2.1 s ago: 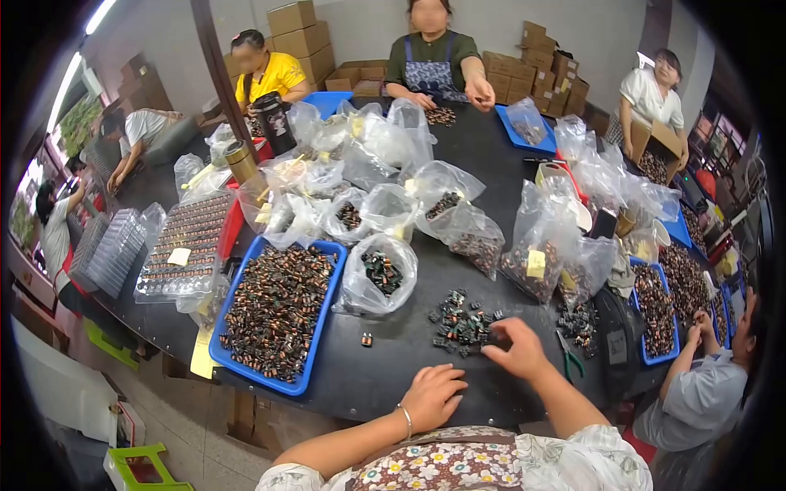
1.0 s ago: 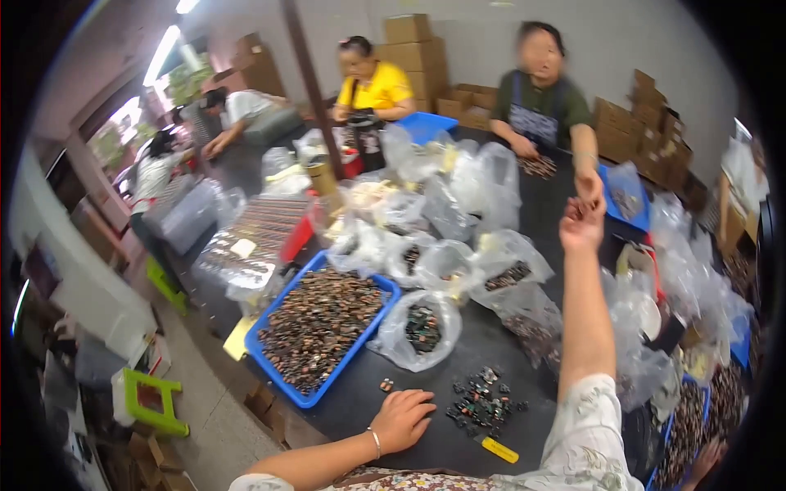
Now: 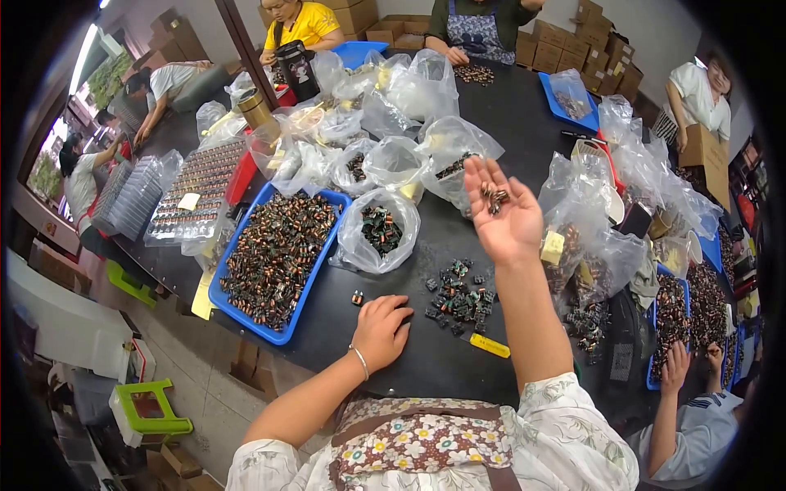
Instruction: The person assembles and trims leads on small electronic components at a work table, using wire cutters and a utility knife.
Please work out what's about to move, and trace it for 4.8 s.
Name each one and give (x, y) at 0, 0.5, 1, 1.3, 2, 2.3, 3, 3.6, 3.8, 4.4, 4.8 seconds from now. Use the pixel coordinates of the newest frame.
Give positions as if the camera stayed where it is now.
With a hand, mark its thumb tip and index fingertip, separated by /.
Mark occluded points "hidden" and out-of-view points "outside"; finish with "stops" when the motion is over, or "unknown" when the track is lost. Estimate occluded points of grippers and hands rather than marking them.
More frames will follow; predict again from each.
yellow utility knife: (489, 346) hidden hidden hidden (495, 342) (486, 343) (507, 319) (511, 350) (501, 359) (502, 347) (502, 352)
handful of copper coil components: (495, 198) (380, 257) hidden hidden hidden hidden hidden hidden hidden hidden hidden
small black coil component: hidden hidden hidden hidden hidden hidden hidden (486, 353) (475, 361) (467, 361) (478, 353)
left hand: (405, 326)/(409, 312) (408, 324)/(411, 307) (405, 316)/(412, 303) (407, 322)/(413, 312) (407, 328)/(411, 311) (430, 322)/(434, 295) (495, 287)/(494, 278) (482, 342)/(487, 350) (470, 356)/(478, 359) (464, 358)/(469, 356) (472, 353)/(480, 348)
right hand: (513, 178)/(487, 161) (386, 228)/(361, 231) (281, 199)/(287, 206) (334, 259)/(333, 265) (504, 328)/(510, 314) (483, 348)/(491, 338) (498, 321)/(504, 310) (492, 358)/(491, 345) (482, 368)/(478, 349) (485, 352)/(489, 343) (484, 360)/(485, 345)

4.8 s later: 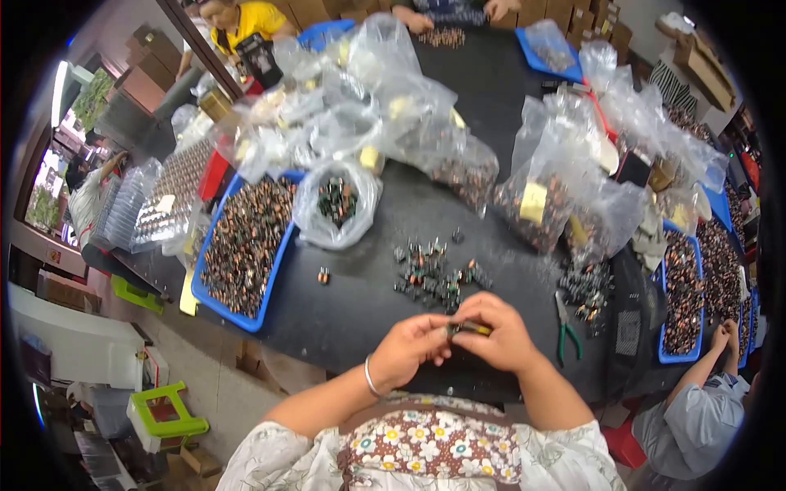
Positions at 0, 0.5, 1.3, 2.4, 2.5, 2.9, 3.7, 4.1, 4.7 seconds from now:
yellow utility knife: (476, 329) (477, 330) (477, 335) (484, 333) (483, 336) (481, 333) (480, 336) (501, 303) (484, 331)
small black coil component: (452, 330) (454, 334) (448, 339) (432, 359) stops
small black coil component: hidden hidden hidden hidden hidden hidden hidden (465, 310) (464, 344)
right hand: (459, 338)/(459, 321) (459, 344)/(458, 324) (456, 347)/(463, 331) (467, 344)/(455, 328) (467, 343)/(456, 327) (460, 348)/(462, 332) (464, 344)/(464, 333) (490, 308)/(496, 297) (470, 335)/(475, 324)

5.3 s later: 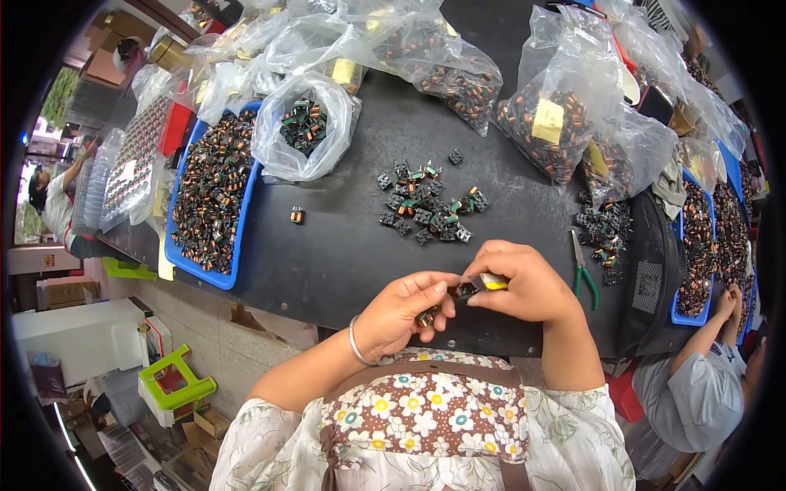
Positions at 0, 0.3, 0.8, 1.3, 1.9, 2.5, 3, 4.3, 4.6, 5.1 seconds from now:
yellow utility knife: (494, 281) (490, 288) (487, 284) (486, 282) (486, 284) (472, 270) (467, 278) (493, 283) stops
small black coil component: (464, 291) (462, 297) (457, 294) (455, 292) (452, 290) (447, 284) (445, 284) (423, 299) stops
left hand: (443, 283)/(457, 285) (449, 291)/(463, 297) (445, 294)/(454, 292) (443, 291)/(455, 291) (439, 289)/(449, 285) (438, 290)/(448, 271) (435, 284)/(448, 272) (447, 301)/(450, 289) (444, 298)/(449, 285) (441, 294)/(445, 286)
right hand: (476, 301)/(471, 279) (466, 310)/(464, 287) (460, 310)/(469, 283) (459, 307)/(472, 281) (461, 302)/(470, 279) (476, 272)/(474, 265) (468, 282)/(470, 285) (462, 314)/(472, 292) stops

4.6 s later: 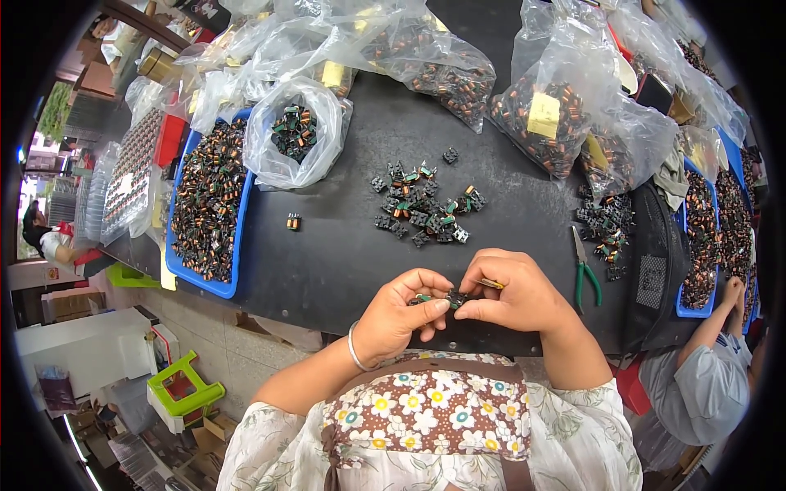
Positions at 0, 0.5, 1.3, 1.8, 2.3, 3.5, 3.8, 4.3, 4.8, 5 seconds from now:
yellow utility knife: (490, 284) (489, 286) (484, 242) (488, 267) (488, 277) (502, 237) (490, 252) (471, 277) (481, 265) (485, 278)
small black coil component: (459, 233) (459, 233) (459, 233) (452, 278) (450, 287) (419, 319) hidden hidden hidden hidden
small black coil component: hidden hidden hidden hidden (473, 197) (473, 241) (451, 275) (442, 275) (432, 275) (444, 288)
left hand: (443, 302)/(448, 287) (440, 297)/(444, 289) (441, 302)/(439, 284) (433, 285)/(439, 277) (438, 290)/(443, 277) (423, 290)/(438, 298) (449, 282)/(448, 265) (451, 279)/(445, 271) (419, 262)/(442, 261) (430, 274)/(453, 275)
right hand: (461, 314)/(470, 290) (458, 313)/(469, 291) (472, 252)/(474, 223) (462, 287)/(463, 268) (458, 296)/(468, 280) (481, 253)/(477, 237) (469, 280)/(463, 266) (457, 291)/(450, 265) (463, 277)/(458, 255) (456, 295)/(449, 272)

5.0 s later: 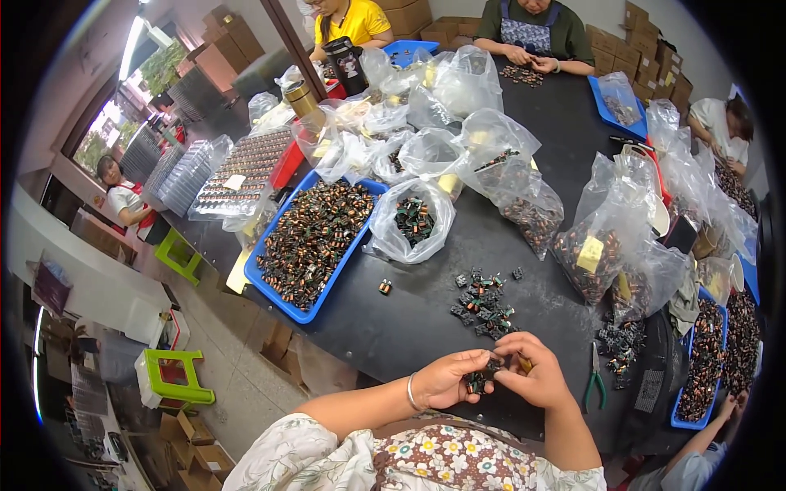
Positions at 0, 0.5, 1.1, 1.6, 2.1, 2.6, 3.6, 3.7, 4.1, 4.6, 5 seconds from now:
yellow utility knife: (524, 363) (524, 359) (525, 363) (525, 364) (543, 348) (533, 360) (529, 364) (529, 363) (528, 365) (533, 343) (527, 361)
small black coil component: hidden hidden hidden hidden (515, 349) (502, 369) (497, 371) (496, 371) (495, 372) (478, 374) hidden
small black coil component: hidden hidden hidden (523, 328) (523, 328) (523, 328) (523, 328) (523, 328) (523, 328) (518, 336) (503, 357)
left hand: (485, 354)/(500, 359) (489, 360)/(495, 352) (489, 363)/(494, 358) (488, 364)/(493, 358) (488, 367)/(494, 352) (488, 360)/(492, 360) (491, 372)/(495, 363) (491, 372)/(495, 363) (489, 370)/(494, 361) (479, 357)/(492, 355) (488, 359)/(497, 359)
right hand: (500, 372)/(501, 354) (503, 369)/(505, 356) (499, 373)/(510, 361) (500, 373)/(508, 363) (527, 357)/(531, 343) (511, 375)/(512, 361) (504, 377)/(511, 367) (504, 378)/(510, 366) (505, 378)/(507, 365) (523, 349)/(525, 328) (505, 373)/(498, 353)

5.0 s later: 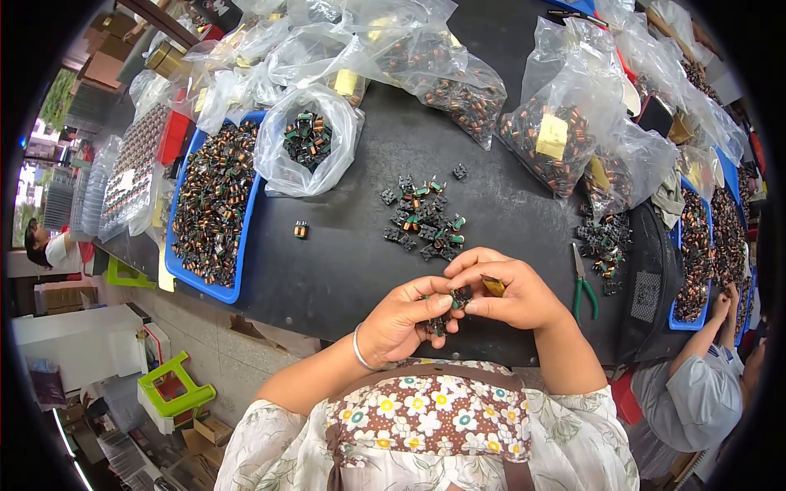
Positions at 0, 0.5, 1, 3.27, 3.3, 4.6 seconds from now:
yellow utility knife: (494, 286) (494, 283) (498, 289) (480, 297) stops
small black coil component: (461, 296) (461, 297) (462, 298) (426, 331) (426, 329) (413, 336)
left hand: (443, 294)/(455, 289) (447, 300)/(455, 289) (448, 305)/(452, 286) (411, 321)/(427, 307) (411, 320)/(427, 305) (401, 323)/(420, 312)
right hand: (470, 307)/(454, 285) (466, 309)/(466, 287) (467, 308)/(470, 291) (569, 313)/(584, 305) (572, 313)/(587, 305) (684, 221)/(685, 228)

